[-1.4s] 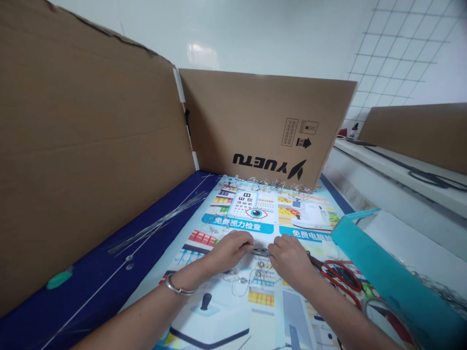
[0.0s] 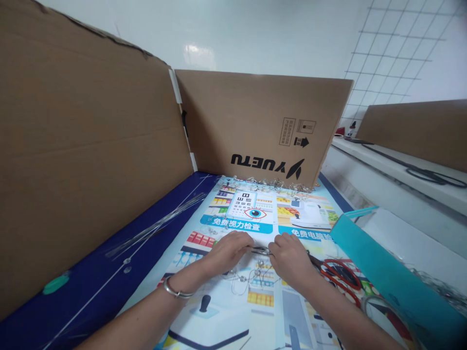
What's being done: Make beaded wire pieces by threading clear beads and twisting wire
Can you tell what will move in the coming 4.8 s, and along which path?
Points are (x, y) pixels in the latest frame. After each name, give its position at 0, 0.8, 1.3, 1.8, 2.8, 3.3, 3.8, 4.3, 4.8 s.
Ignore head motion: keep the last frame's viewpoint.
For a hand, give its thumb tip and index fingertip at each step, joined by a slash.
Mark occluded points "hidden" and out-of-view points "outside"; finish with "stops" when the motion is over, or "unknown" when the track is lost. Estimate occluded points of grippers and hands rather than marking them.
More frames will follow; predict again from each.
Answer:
small needle-nose pliers: (266, 251) (265, 253) (265, 253) (265, 253) (265, 252) (267, 251) (270, 242) (267, 249) (269, 245)
right hand: (274, 252)/(274, 254) (272, 254)/(272, 257) (272, 255)/(272, 258) (272, 255)/(272, 258) (274, 255)/(273, 258) (273, 251)/(273, 253) (273, 246)/(270, 245) (267, 254)/(265, 250) (269, 250)/(268, 249)

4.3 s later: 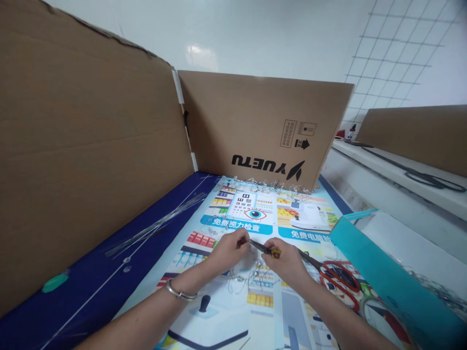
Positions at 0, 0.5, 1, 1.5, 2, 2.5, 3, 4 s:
small needle-nose pliers: (266, 250) (269, 246) (263, 263) (270, 251) (269, 250) (267, 253) (271, 254) (267, 253)
left hand: (246, 244)/(248, 245) (245, 245)/(250, 245) (238, 237)/(241, 239) (239, 240)/(240, 240) (245, 243)/(246, 244) (248, 242)/(250, 246) (249, 243)/(251, 249) (251, 252)/(257, 259)
right hand: (267, 255)/(265, 250) (269, 251)/(268, 250) (271, 265)/(271, 268) (280, 253)/(279, 255) (280, 251)/(278, 253) (275, 252)/(274, 253) (280, 254)/(279, 256) (278, 252)/(278, 256)

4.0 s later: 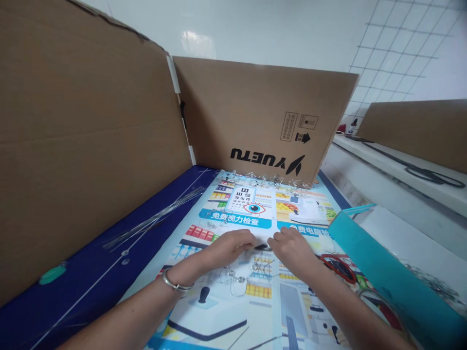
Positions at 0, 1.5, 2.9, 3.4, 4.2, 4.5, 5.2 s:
looped wire piece with clear beads: (244, 271) (242, 266) (242, 265) (241, 266) (244, 260) stops
left hand: (250, 245)/(257, 252) (244, 233)/(247, 238) (242, 235)/(247, 239) (242, 237)/(247, 240) (242, 226)/(247, 230) (243, 226)/(247, 231) (244, 232)/(249, 235)
right hand: (277, 246)/(277, 250) (272, 250)/(269, 250) (267, 250)/(265, 253) (268, 251)/(265, 253) (268, 248)/(267, 251) stops

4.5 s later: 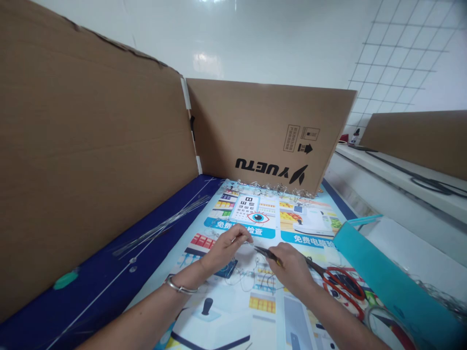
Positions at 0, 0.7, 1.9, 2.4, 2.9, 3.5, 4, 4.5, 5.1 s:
small needle-nose pliers: (270, 255) (268, 255) (268, 256) (269, 256) (290, 266) (290, 269) (295, 269) (283, 246) (280, 251)
left hand: (246, 236)/(250, 240) (248, 241)/(253, 245) (250, 242)/(254, 246) (249, 241)/(253, 246) (244, 239)/(246, 242) (245, 243)/(247, 244) (246, 243)/(249, 243) (250, 241)/(255, 237) (257, 241)/(257, 250)
right hand: (272, 257)/(270, 259) (273, 259)/(273, 260) (272, 259)/(273, 262) (272, 258)/(273, 260) (299, 265)/(302, 271) (301, 264)/(302, 271) (307, 266)/(307, 272) (286, 250)/(284, 250) (283, 255)/(282, 258)

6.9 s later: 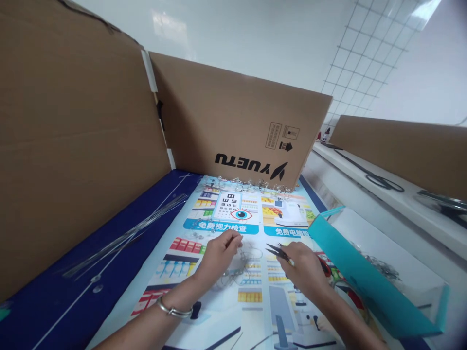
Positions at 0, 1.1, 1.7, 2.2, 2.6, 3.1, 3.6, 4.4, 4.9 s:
small needle-nose pliers: (281, 254) (272, 262) (272, 264) (271, 266) (271, 262) (262, 251) (252, 248) stops
looped wire piece with clear beads: (243, 262) (257, 273) (255, 273) (254, 274) (238, 260) (237, 266) (235, 271) stops
left hand: (241, 239)/(242, 244) (263, 254)/(261, 258) (261, 257)/(259, 260) (260, 259)/(259, 256) (232, 238)/(232, 235) (232, 246)/(235, 242) (235, 242)/(233, 249) (235, 241)/(232, 249) (237, 248)/(246, 242)
right hand: (283, 258)/(283, 259) (271, 266)/(275, 276) (271, 271)/(277, 278) (270, 273)/(279, 280) (271, 267)/(277, 277) (264, 254)/(268, 258) (258, 250)/(259, 252) stops

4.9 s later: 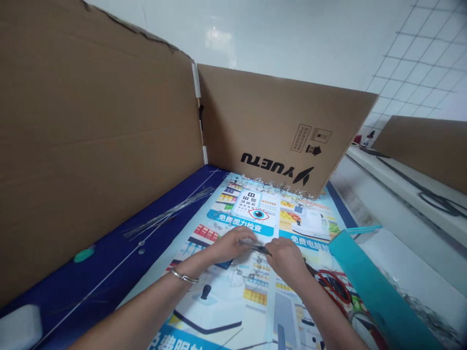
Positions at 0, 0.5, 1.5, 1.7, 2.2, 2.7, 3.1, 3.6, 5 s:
left hand: (249, 246)/(258, 242) (252, 245)/(253, 249) (254, 242)/(253, 247) (254, 241)/(253, 247) (255, 243)/(254, 249) (256, 245)/(256, 250) (251, 243)/(254, 246) (251, 243)/(252, 248) (248, 244)/(248, 248)

